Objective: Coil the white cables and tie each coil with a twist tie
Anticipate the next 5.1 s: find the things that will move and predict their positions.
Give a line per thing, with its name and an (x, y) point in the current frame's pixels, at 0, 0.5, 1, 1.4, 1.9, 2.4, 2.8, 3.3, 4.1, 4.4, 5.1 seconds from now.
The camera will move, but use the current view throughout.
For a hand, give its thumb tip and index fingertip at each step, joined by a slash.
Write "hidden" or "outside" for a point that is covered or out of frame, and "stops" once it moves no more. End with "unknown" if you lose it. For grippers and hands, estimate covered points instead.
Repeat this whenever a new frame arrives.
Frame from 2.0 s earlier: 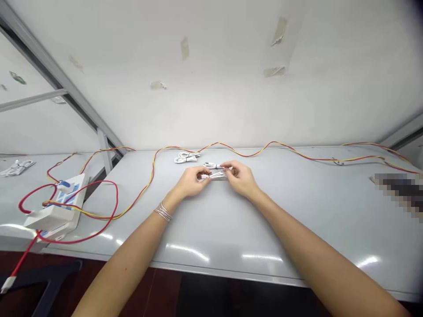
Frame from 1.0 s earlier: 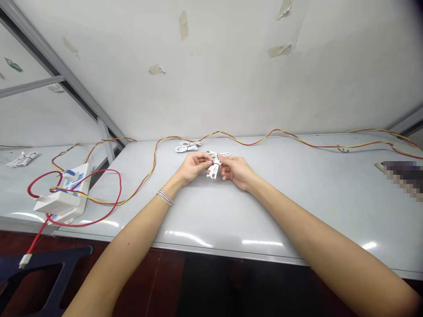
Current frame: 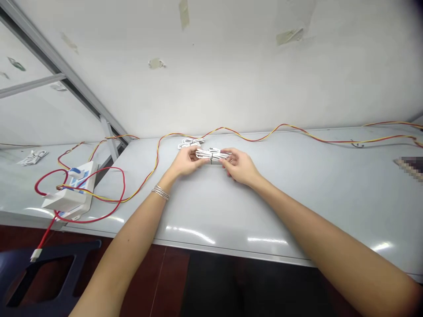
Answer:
white coiled cable: (212, 158) (196, 154) hidden hidden hidden hidden hidden hidden hidden hidden hidden
white coiled cable: (214, 151) (220, 152) (214, 148) (215, 151) (215, 153) (217, 154) (216, 154) (216, 156) (216, 158) (220, 163) (216, 161)
black twist tie: hidden (220, 152) (213, 148) (215, 152) (216, 154) (217, 154) (216, 155) (215, 158) (212, 159) (217, 159) (214, 161)
left hand: (211, 161)/(205, 157) (187, 150)/(181, 147) (216, 156)/(213, 156) (219, 156)/(213, 153) (216, 161)/(217, 156) (214, 157)/(214, 157) (215, 159)/(215, 160) (218, 165)/(213, 162) (213, 161)/(213, 161) (214, 162)/(215, 162) (214, 157)/(210, 157)
right hand: (220, 160)/(219, 155) (228, 157)/(227, 151) (222, 152)/(222, 152) (212, 166)/(217, 162) (214, 166)/(219, 155) (214, 164)/(216, 158) (216, 163)/(219, 157) (216, 163)/(217, 156) (213, 163)/(215, 160) (217, 155)/(220, 144) (210, 170)/(217, 170)

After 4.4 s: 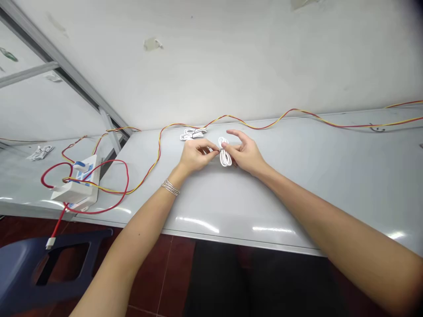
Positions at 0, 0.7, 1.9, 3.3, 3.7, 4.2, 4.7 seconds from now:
white coiled cable: hidden hidden hidden (204, 146) (199, 147) (196, 146) (194, 138)
white coiled cable: (224, 152) (219, 150) (221, 150) (214, 132) (213, 131) (215, 131) (218, 129)
black twist tie: (221, 150) (218, 151) (224, 154) (216, 136) (216, 135) (217, 134) (221, 135)
left hand: (218, 152)/(218, 152) (218, 147)/(214, 148) (221, 157)/(218, 157) (202, 145)/(201, 142) (200, 151)/(201, 143) (195, 149)/(195, 144) (201, 140)/(193, 141)
right hand: (220, 145)/(224, 133) (214, 160)/(221, 161) (222, 158)/(230, 156) (211, 138)/(220, 142) (212, 138)/(218, 140) stops

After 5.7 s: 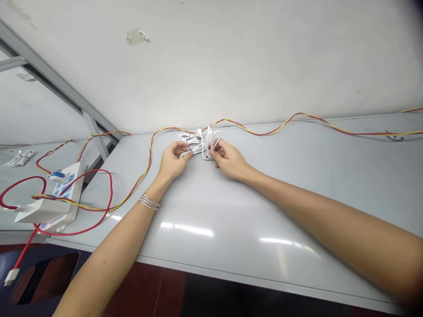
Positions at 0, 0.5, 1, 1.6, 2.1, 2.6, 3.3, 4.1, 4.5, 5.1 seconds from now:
white coiled cable: (210, 144) (207, 147) (196, 140) (187, 131) (189, 140) (183, 148) (183, 150) (190, 154) (191, 158) (190, 159)
black twist tie: (211, 150) (206, 153) (202, 156) (205, 159) (205, 159) (205, 159) (205, 159) hidden hidden hidden
left hand: (193, 153)/(189, 147) (209, 165)/(201, 152) (195, 150)/(192, 149) (192, 144)/(188, 144) (200, 153)/(189, 152) (191, 147)/(180, 151) (196, 149)/(173, 138) (195, 148)/(192, 149) (204, 159)/(200, 154) (199, 156)/(199, 151)
right hand: (209, 152)/(209, 151) (204, 152)/(205, 157) (205, 153)/(207, 160) (209, 147)/(215, 144) (215, 137)/(217, 143) (207, 148)/(217, 146) (201, 154)/(202, 160) (201, 167)/(202, 156) (198, 169)/(205, 162) (199, 164)/(203, 162)

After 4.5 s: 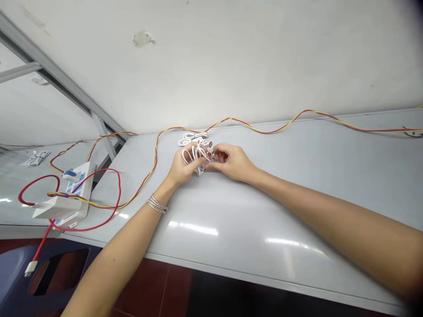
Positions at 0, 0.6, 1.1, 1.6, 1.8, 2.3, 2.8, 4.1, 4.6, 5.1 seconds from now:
left hand: (210, 158)/(206, 153) (205, 155)/(204, 150) (208, 154)/(204, 147) (206, 151)/(205, 145) (212, 156)/(207, 148) (208, 151)/(206, 150) (210, 152)/(205, 148) (212, 153)/(202, 150) (205, 149)/(203, 140) (209, 153)/(205, 146)
right hand: (204, 168)/(211, 161) (205, 163)/(209, 161) (207, 156)/(207, 155) (208, 153)/(211, 155) (208, 157)/(208, 155) (207, 157)/(207, 155) (212, 160)/(215, 156) (205, 168)/(206, 156) (211, 148)/(215, 147) (210, 152)/(212, 148)

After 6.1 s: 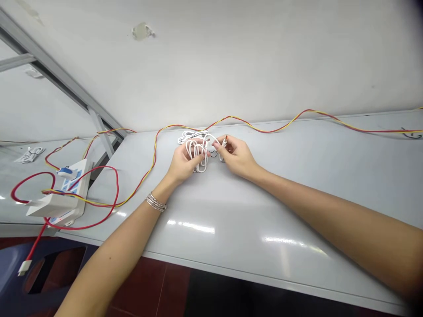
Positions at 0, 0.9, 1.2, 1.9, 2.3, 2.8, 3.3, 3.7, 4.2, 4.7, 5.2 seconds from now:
white coiled cable: (202, 152) (202, 156) (203, 156) (202, 156) (204, 155) (206, 156) (206, 156) (205, 156) (209, 152) (211, 151) (209, 149)
left hand: (210, 155)/(204, 144) (213, 152)/(208, 148) (214, 156)/(206, 149) (201, 149)/(201, 142) (197, 152)/(201, 137) (198, 140)/(203, 139) (202, 141)/(203, 139) (203, 143)/(199, 143) (212, 158)/(209, 145) (213, 158)/(211, 145) (211, 154)/(211, 143)
right hand: (213, 143)/(216, 148) (208, 157)/(214, 160) (210, 151)/(216, 153) (208, 158)/(214, 157) (209, 154)/(208, 151) (209, 155)/(206, 151) (206, 164)/(202, 154) (205, 163)/(204, 156) (202, 161)/(213, 153) (205, 162)/(209, 151) (207, 155)/(208, 145)

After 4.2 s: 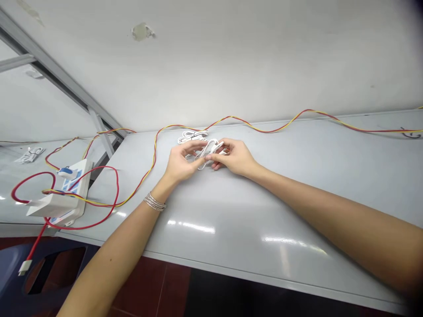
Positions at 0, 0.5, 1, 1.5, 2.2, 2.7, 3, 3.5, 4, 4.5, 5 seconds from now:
white coiled cable: (209, 152) (211, 151) (209, 149) (210, 151) (210, 150) (206, 150) (196, 146) (191, 149) (194, 155) (190, 151) (191, 150)
black twist tie: hidden hidden hidden hidden hidden hidden (212, 159) (209, 157) (209, 156) (209, 153) (211, 145)
left hand: (212, 157)/(209, 145) (213, 158)/(211, 145) (211, 154)/(211, 143) (216, 164)/(216, 146) (215, 158)/(218, 151) (213, 157)/(214, 152) (204, 148)/(199, 150) (207, 151)/(201, 152) (209, 158)/(206, 158) (210, 151)/(202, 153) (211, 151)/(205, 151)
right hand: (202, 161)/(213, 153) (205, 162)/(209, 151) (207, 155)/(208, 145) (206, 153)/(212, 149) (205, 159)/(212, 148) (209, 154)/(212, 143) (217, 154)/(214, 151) (214, 156)/(208, 157) (211, 153)/(208, 151) (213, 153)/(208, 149) (210, 149)/(213, 149)

